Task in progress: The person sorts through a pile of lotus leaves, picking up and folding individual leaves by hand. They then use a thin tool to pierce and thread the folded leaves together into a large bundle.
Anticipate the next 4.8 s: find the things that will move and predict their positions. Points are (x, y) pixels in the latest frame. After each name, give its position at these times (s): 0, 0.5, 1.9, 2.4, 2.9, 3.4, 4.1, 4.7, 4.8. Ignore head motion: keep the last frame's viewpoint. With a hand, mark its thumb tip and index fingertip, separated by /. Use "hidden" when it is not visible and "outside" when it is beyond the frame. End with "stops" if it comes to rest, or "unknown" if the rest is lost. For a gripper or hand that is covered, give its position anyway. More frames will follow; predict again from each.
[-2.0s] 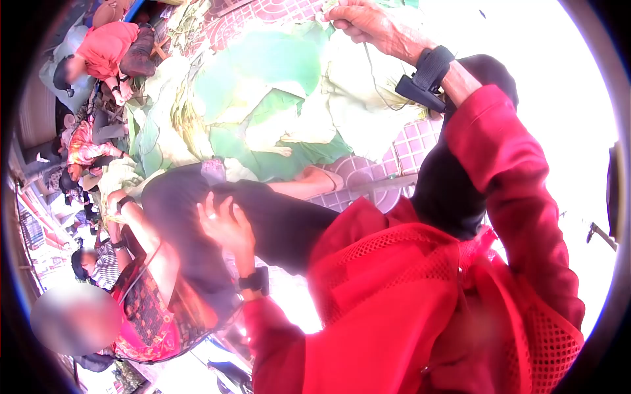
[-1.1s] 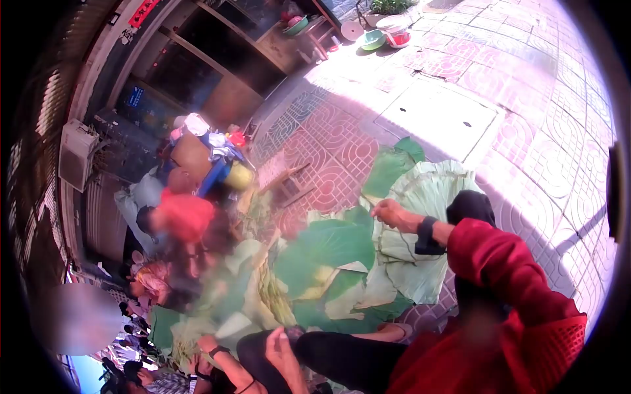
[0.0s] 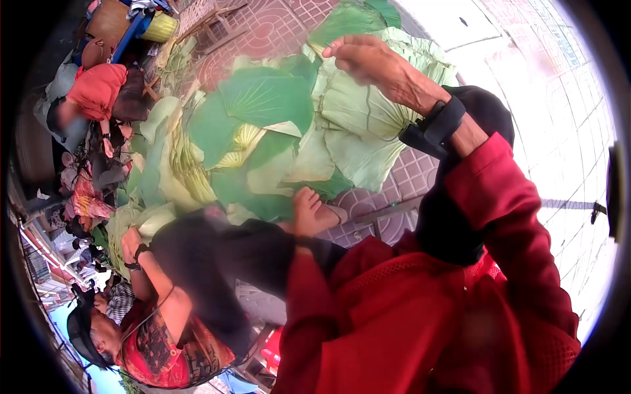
large green lotus leaf: (266, 98) (266, 98) (267, 94) (307, 140) (329, 207) (301, 131) (279, 115) (312, 142) (307, 142)
thin threading needle with cord: (319, 49) (330, 53) (339, 45) (322, 65) (300, 120) hidden hidden hidden hidden
left hand: (307, 194)/(307, 188) (309, 182)/(308, 177) (280, 134)/(279, 131) (292, 192)/(287, 183) (322, 203)/(324, 194) (362, 204)/(348, 190) (337, 215)/(334, 205) (376, 213)/(373, 204) (370, 213)/(369, 203)
right hand: (335, 50)/(330, 59) (340, 54)/(337, 63) (343, 45)/(339, 53) (330, 64)/(325, 72) (311, 125)/(306, 130) (301, 111)/(295, 108) (298, 71)/(291, 59) (322, 102)/(313, 96) (320, 106)/(310, 98)

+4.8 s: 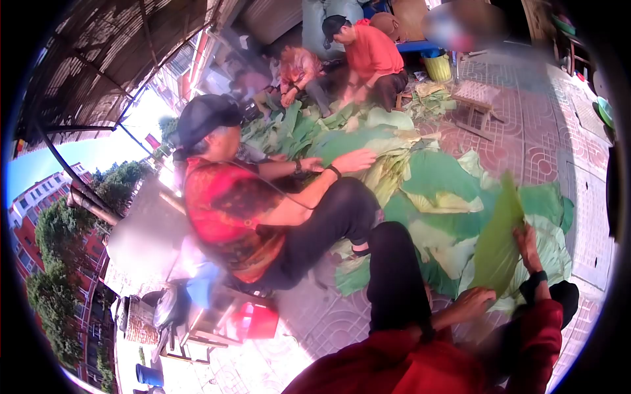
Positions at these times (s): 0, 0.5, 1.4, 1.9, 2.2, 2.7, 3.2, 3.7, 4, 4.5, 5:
large green lotus leaf: (498, 239) (487, 234) (492, 240) (492, 235) (488, 253) (479, 271) (482, 272) (481, 275) (481, 273) (480, 270) (480, 267)
left hand: (484, 304)/(491, 297) (479, 302)/(484, 296) (488, 298)/(494, 291) (475, 285)/(478, 279) (475, 256)/(473, 248) (478, 252)/(473, 243) (473, 264)/(473, 247) (474, 267)/(477, 250) (476, 270)/(474, 254) (477, 271)/(473, 250) (477, 268)/(480, 254)
right hand: (517, 230)/(516, 222) (512, 232)/(512, 221) (508, 227)/(512, 226) (507, 227)/(511, 215) (495, 246)/(499, 233) (479, 270)/(478, 258) (493, 257)/(486, 256) (489, 264)/(486, 265) stops

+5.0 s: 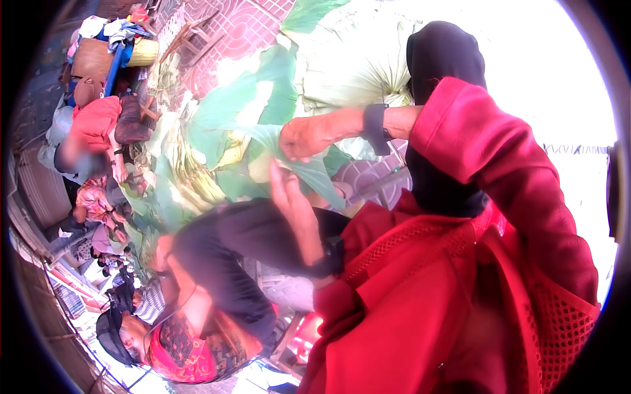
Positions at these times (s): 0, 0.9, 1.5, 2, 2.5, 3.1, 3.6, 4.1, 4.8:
large green lotus leaf: (294, 164) (307, 171) (278, 166) (281, 164) (296, 156) (326, 147) (315, 133) (332, 68) (357, 75)
thin threading needle with cord: (279, 162) (289, 173) (286, 181) (289, 174) (276, 193) (330, 194) (344, 192) (351, 193) (356, 202)
left hand: (290, 174)/(279, 156) (294, 174)/(295, 172) (276, 180)/(278, 180) (287, 173)/(293, 182) (250, 199)/(269, 216) (310, 200)/(324, 222) (337, 200)/(344, 224) (334, 204)/(340, 225) (350, 220)/(351, 236)
right hand: (295, 156)/(295, 158) (289, 172)/(293, 164) (292, 152)/(306, 143) (290, 151)/(302, 142) (303, 124)/(308, 116) (343, 121)/(340, 116) (365, 127)/(365, 109) (361, 75)/(370, 74) (392, 75)/(394, 72)

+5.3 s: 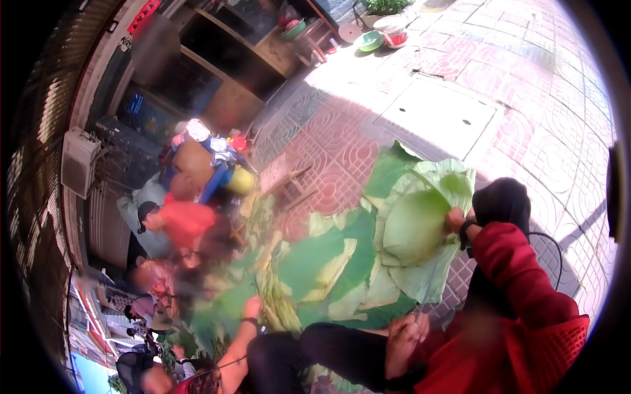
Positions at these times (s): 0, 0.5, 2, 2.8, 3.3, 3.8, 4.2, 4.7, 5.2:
large green lotus leaf: (419, 223) (406, 221) (424, 224) (421, 218) (425, 230) (421, 233) (427, 218) (421, 232) (421, 232)
thin threading needle with cord: (419, 309) (420, 310) (424, 322) (435, 324) (429, 318) (430, 322) (438, 322) (412, 313) (382, 312)
left hand: (413, 323)/(413, 336) (415, 318)/(412, 333) (425, 329)/(420, 342) (438, 338)/(429, 346) (430, 324)/(427, 340) (432, 330)/(427, 344) (443, 335)/(432, 346) (419, 310)/(421, 324) (386, 315)/(383, 318)
right hand: (448, 208)/(444, 214) (434, 223)/(438, 217) (442, 215)/(444, 219) (448, 226)/(450, 222) (448, 229)/(449, 232) (440, 220)/(442, 225) (446, 222)/(446, 229) (387, 269)/(391, 274) (376, 313)/(386, 314)

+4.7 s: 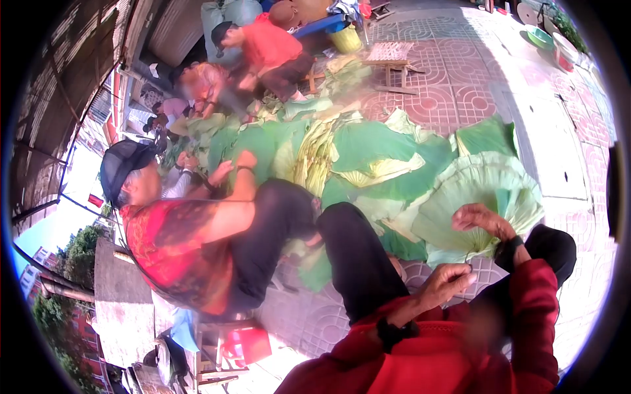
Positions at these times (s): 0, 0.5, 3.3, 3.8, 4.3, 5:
thin threading needle with cord: (463, 274) (436, 248) hidden hidden (567, 219) (562, 210)
left hand: (472, 277)/(459, 290) (436, 254)/(427, 254) unknown
right hand: (464, 214)/(458, 220) (436, 245)/(438, 254) unknown

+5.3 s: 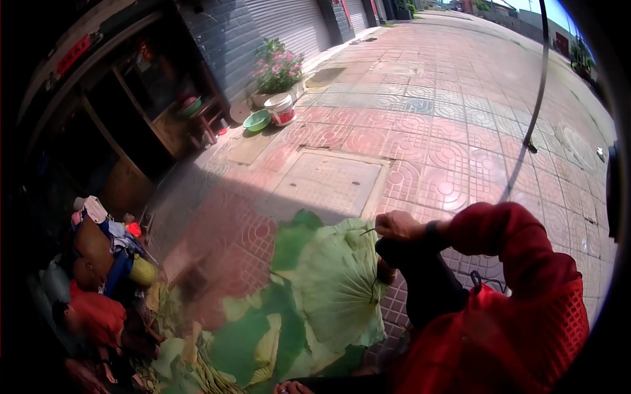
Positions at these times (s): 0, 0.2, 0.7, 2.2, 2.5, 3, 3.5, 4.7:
left hand: (300, 384)/(296, 383) (299, 385)/(295, 385) (298, 386)/(294, 386) (282, 374)/(278, 373) (264, 353)/(267, 354) (324, 341)/(322, 342) (316, 355)/(311, 356) (313, 365)/(310, 367)

